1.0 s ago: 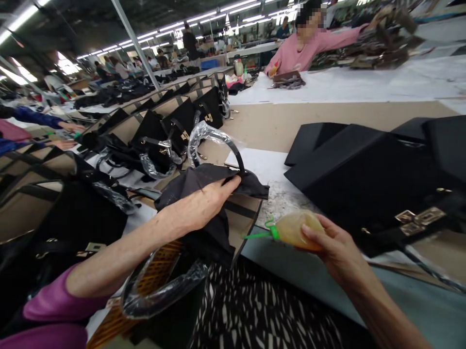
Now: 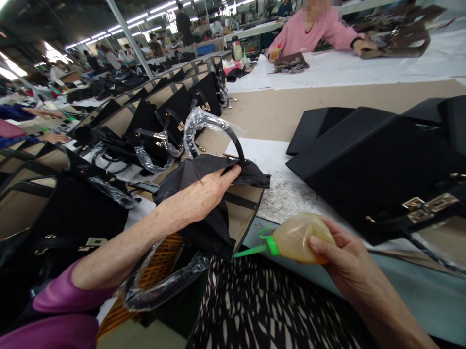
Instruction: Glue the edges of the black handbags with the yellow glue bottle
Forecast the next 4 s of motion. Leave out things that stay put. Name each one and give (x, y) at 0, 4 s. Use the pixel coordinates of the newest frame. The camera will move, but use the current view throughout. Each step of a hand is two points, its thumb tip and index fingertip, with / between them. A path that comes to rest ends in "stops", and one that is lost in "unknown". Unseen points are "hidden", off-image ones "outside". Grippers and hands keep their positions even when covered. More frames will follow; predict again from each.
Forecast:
yellow glue bottle with green nozzle: (300, 239) outside
right hand: (307, 236)/(298, 222) outside

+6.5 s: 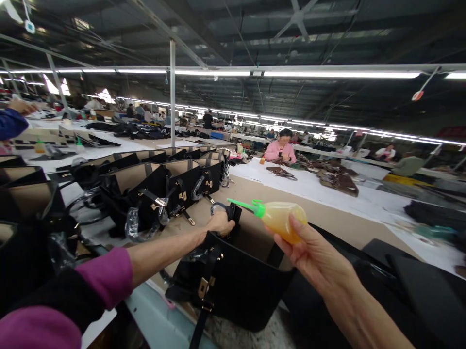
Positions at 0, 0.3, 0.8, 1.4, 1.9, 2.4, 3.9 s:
yellow glue bottle with green nozzle: (282, 220) (296, 224) (406, 297) (370, 306) (355, 292) (353, 299) outside
black handbag with tan lining: (239, 271) (235, 268) (228, 291) (212, 295) (214, 295) stops
left hand: (233, 222)/(228, 222) (229, 216)/(229, 216) (259, 219)/(254, 220) (256, 253)/(258, 252) (257, 253)/(260, 251) (258, 254)/(260, 252) (260, 260)/(261, 259)
right hand: (287, 218)/(283, 210) (301, 220)/(298, 213) (432, 309)/(402, 272) (382, 322)/(386, 285) (361, 304)/(369, 278) (361, 311)/(367, 285) outside

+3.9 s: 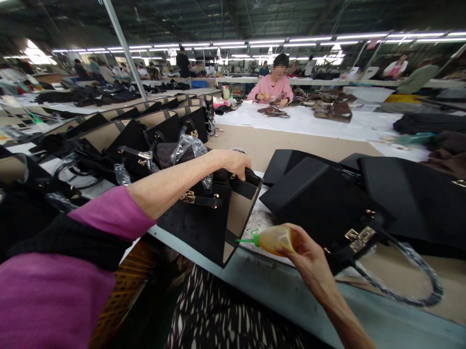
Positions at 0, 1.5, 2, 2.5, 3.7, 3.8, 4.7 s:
yellow glue bottle with green nozzle: (275, 240) (275, 218) (275, 226) (272, 229) (271, 253) (272, 251) (278, 245)
black handbag with tan lining: (208, 208) (195, 197) (192, 215) (191, 222) stops
left hand: (241, 180)/(244, 180) (230, 192)/(226, 187) (223, 210)/(222, 202) (219, 216)/(222, 205) (219, 215)/(222, 203) (219, 216)/(222, 203) (218, 213)/(218, 204)
right hand: (278, 245)/(282, 228) (274, 218)/(280, 208) (277, 225)/(281, 216) (276, 227)/(277, 220) (275, 248)/(273, 238) (276, 247)/(274, 237) (280, 241)/(281, 229)

